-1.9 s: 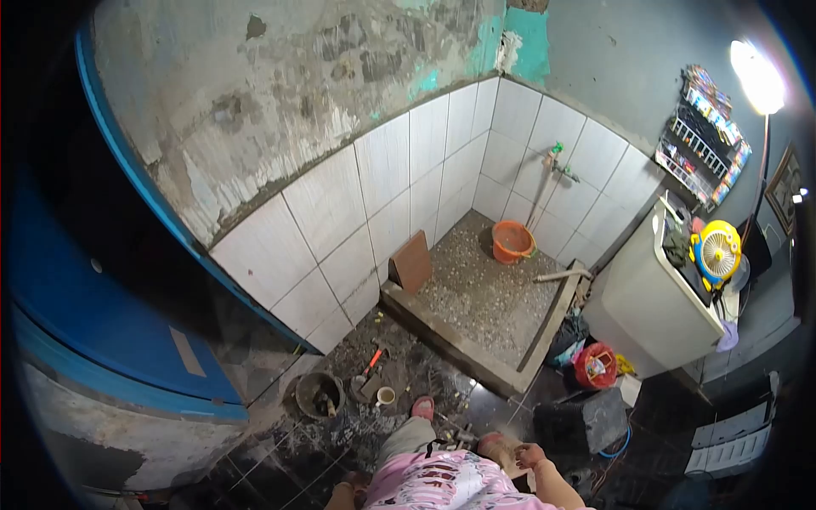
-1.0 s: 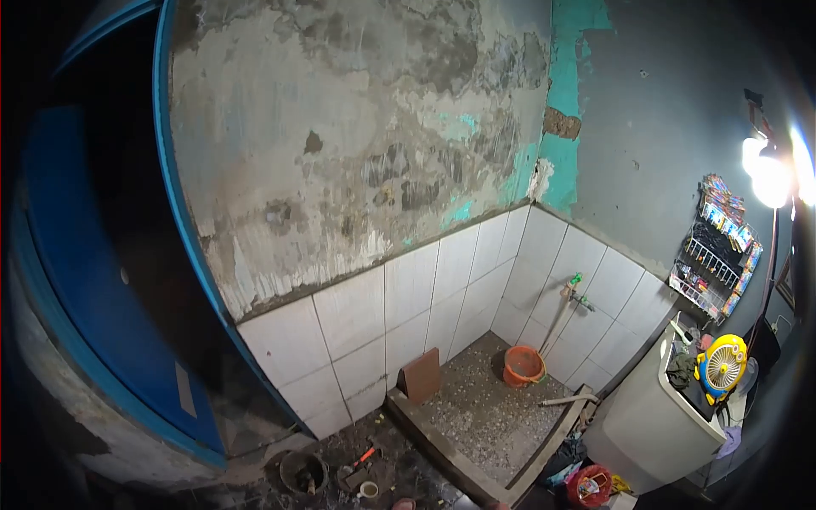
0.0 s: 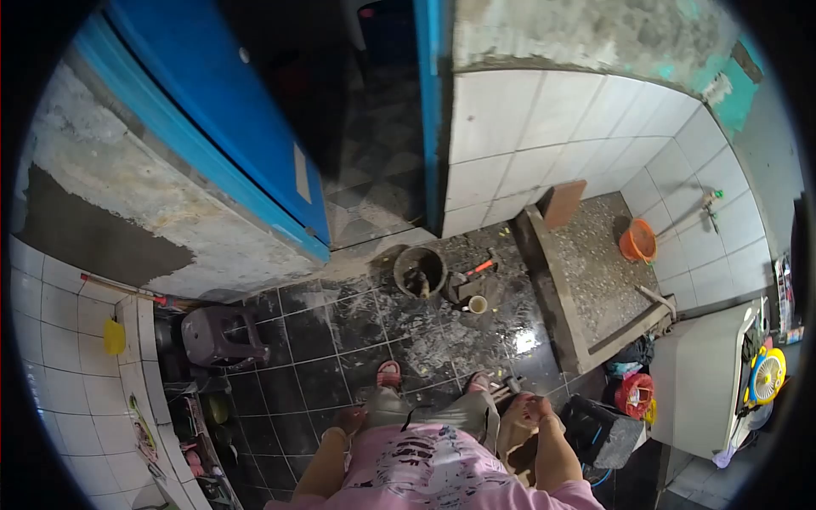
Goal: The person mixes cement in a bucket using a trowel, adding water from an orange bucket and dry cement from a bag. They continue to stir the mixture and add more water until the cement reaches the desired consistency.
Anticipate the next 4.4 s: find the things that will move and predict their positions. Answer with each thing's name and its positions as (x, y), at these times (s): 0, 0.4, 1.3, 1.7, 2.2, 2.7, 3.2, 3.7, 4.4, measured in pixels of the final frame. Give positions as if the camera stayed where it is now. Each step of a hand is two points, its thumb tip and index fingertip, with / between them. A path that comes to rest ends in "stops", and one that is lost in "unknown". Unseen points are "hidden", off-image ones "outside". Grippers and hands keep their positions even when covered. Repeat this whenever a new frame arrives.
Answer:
dark-handled metal scraper: hidden hidden (417, 267) (421, 271) (423, 273) (426, 275) (428, 280) (431, 285) (429, 278)
left hand: (364, 414)/(363, 411) (306, 389)/(308, 391) (391, 286)/(389, 285) (391, 257)/(389, 262) (396, 258)/(396, 264) (396, 262)/(404, 270) (402, 262)/(409, 269) stops
right hand: (523, 403)/(519, 400) (426, 360)/(425, 355) (419, 270)/(422, 273) (422, 276)/(425, 275) (424, 280)/(427, 278) (428, 285)/(430, 283) (430, 286)/(432, 284) (433, 288)/(437, 288) (432, 281)/(433, 278)

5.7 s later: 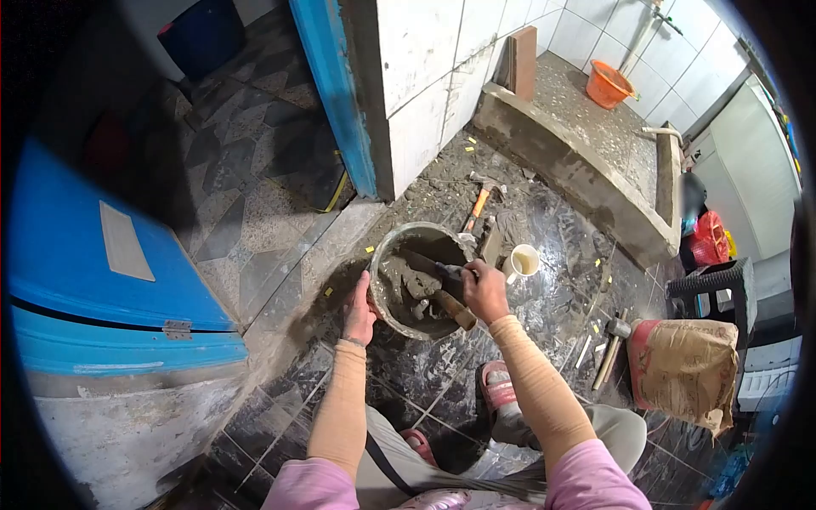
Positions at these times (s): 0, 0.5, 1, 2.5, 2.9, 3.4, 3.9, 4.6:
dark cement mixing bucket: (423, 280) (426, 282) (430, 280) (409, 295) stops
dark-handled metal scraper: (433, 266) (444, 267) (447, 270) (531, 237) (459, 273) (424, 296) stops
left hand: (362, 275)/(377, 278) (361, 274)/(380, 275) (356, 272)/(385, 271) (354, 289)/(398, 286) (337, 294)/(373, 289) (365, 376)/(358, 391) (572, 316)/(523, 352) (612, 65)/(606, 77)
right hand: (466, 271)/(468, 270) (478, 269)/(481, 267) (481, 276)/(484, 275) (571, 265)/(568, 261) (491, 266)/(489, 260) (537, 336)/(528, 319) (726, 243)/(721, 247) (688, 88)/(684, 92)

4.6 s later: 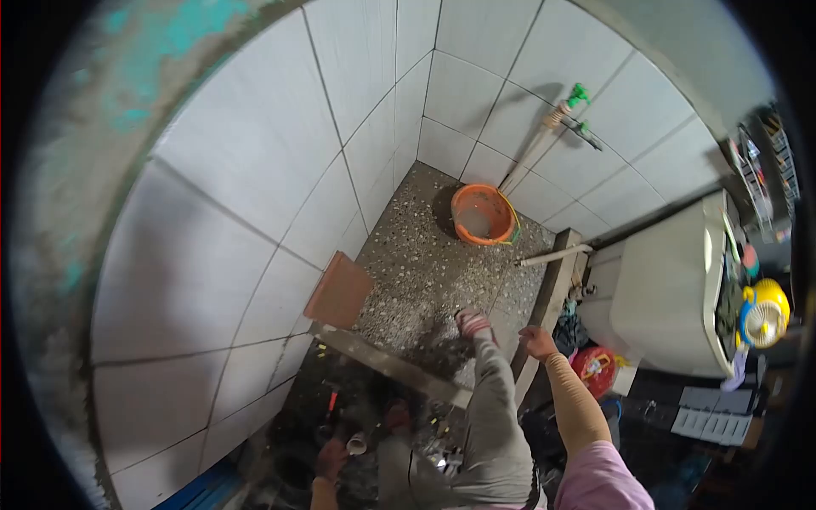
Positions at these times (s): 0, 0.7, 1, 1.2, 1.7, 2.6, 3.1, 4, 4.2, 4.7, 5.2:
dark cement mixing bucket: (293, 459) (293, 459) (293, 459) (293, 459) (293, 459) (293, 459) (293, 459) (293, 459) (293, 459) (297, 468) (319, 502)
orange water bucket: (483, 214) (482, 214) (488, 222) (506, 253) (488, 429) (385, 502) (372, 495) stops
left hand: (337, 445)/(339, 441) (418, 410)/(417, 413) (408, 423)/(408, 423) (384, 464)/(386, 461) outside outside outside outside outside (267, 471)/(270, 466) (288, 504)/(292, 501)
right hand: (522, 339)/(521, 334) (513, 222)/(513, 223) (505, 217)/(506, 216) (531, 246)/(531, 246) (511, 438)/(511, 436) outside outside outside (317, 504)/(324, 499) (320, 484)/(322, 478) outside

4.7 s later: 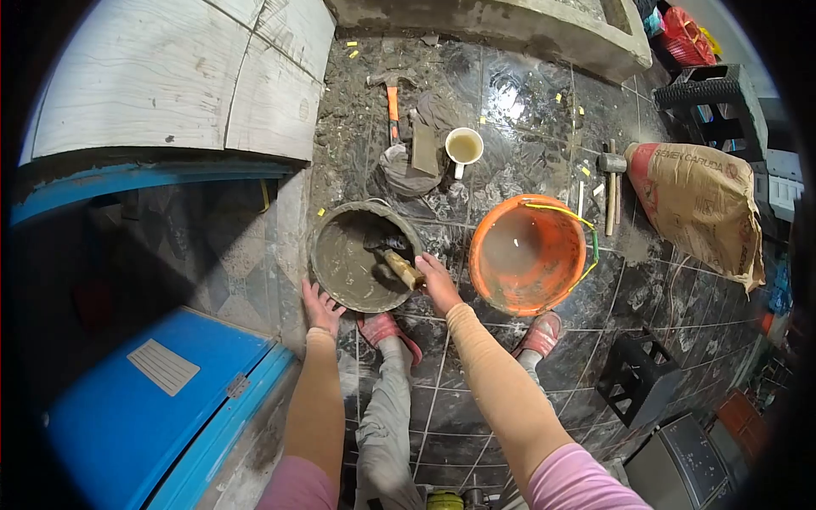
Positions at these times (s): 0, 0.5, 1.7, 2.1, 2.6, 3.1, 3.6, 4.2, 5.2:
dark cement mixing bucket: (366, 256) (431, 326) (629, 287) stops
wooden-handled trowel: (393, 261) (393, 261) (647, 279) (643, 291) (659, 316) (656, 318) (656, 315) (776, 332) (679, 244)
left hand: (304, 283)/(318, 287) (369, 354)/(378, 352) (614, 329)/(608, 325) (629, 326)/(617, 319) (618, 327)/(610, 322) (617, 327)/(605, 326) (623, 366)/(605, 362) (653, 427)/(627, 421) (669, 410)/(649, 415)
right hand: (420, 257)/(421, 255) (484, 324)/(478, 328) (658, 283)/(661, 268) (651, 308)/(653, 293) (669, 328)/(668, 319) (663, 336)/(662, 322) (665, 333)/(663, 318) (767, 355)/(769, 351) (685, 240)/(681, 236)

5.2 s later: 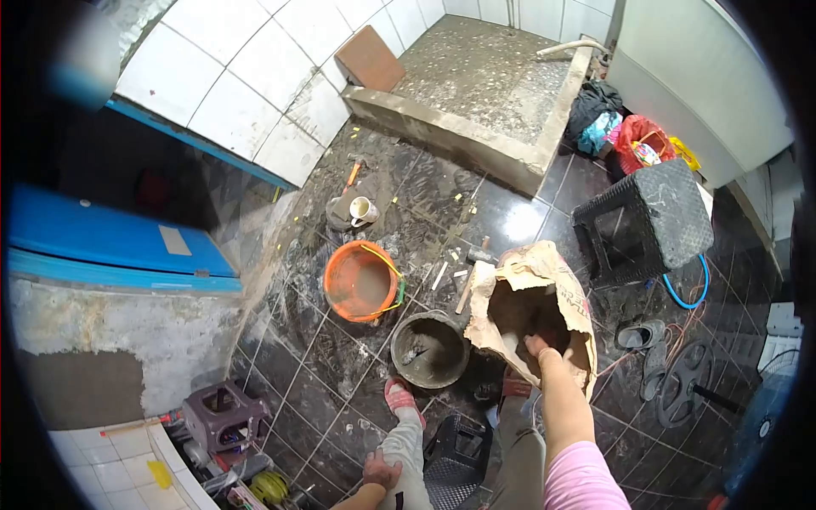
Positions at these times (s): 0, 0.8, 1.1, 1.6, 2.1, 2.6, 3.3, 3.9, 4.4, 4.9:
wooden-handled trowel: (516, 342) (525, 339) (522, 331) (524, 322) (535, 344) (536, 363) (449, 392) (438, 361) (438, 359) (458, 390)
left hand: (401, 464)/(381, 450) (408, 463)/(387, 448) (408, 459)/(384, 442) (396, 461)/(375, 443) (400, 475)/(381, 458) (397, 477)/(380, 462) (390, 480)/(373, 465) (389, 487)/(374, 472) (391, 489)/(376, 474) (393, 488)/(380, 474)
right hand: (520, 339)/(528, 338) (520, 334)/(529, 323) (518, 338)/(529, 322) (528, 350)/(534, 349) (546, 393)/(554, 381) (546, 422)/(557, 412) (467, 441)/(478, 431) (447, 389)/(454, 383) (449, 383)/(453, 377) (474, 441)/(484, 428)

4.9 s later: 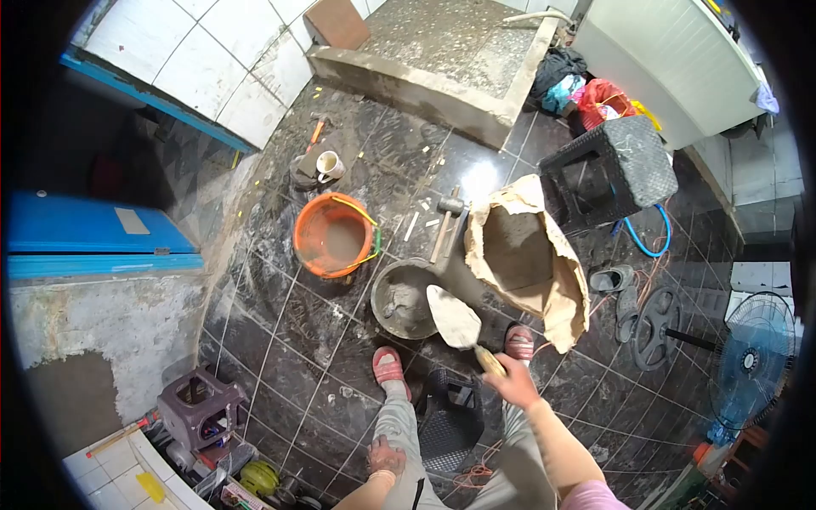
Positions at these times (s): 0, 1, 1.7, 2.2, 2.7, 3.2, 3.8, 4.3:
wooden-handled trowel: (460, 325) hidden (497, 280) (496, 279) (497, 280) (494, 281) (500, 279) (499, 272)
dark-handled metal scraper: (390, 309) (390, 309) (400, 301) (395, 304) (394, 297) (421, 296) (471, 317) (465, 320)
brown paper cement bag: (527, 259) (524, 252) (521, 252) (515, 252) (513, 251) (508, 252) (517, 248) (515, 251)
left hand: (400, 450)/(382, 438) (395, 325)/(390, 320) (397, 310)/(392, 310) (401, 331)/(401, 326) (397, 324)/(397, 320) (412, 325)/(400, 317) (461, 338)/(456, 334) (444, 387)/(430, 368)
right hand: (486, 376)/(492, 362) (509, 274)/(515, 273) (511, 274)/(513, 275) (509, 273)/(512, 268) (509, 275)/(509, 269) (508, 276)/(509, 272) (508, 278)/(514, 275) (502, 264)/(506, 254)

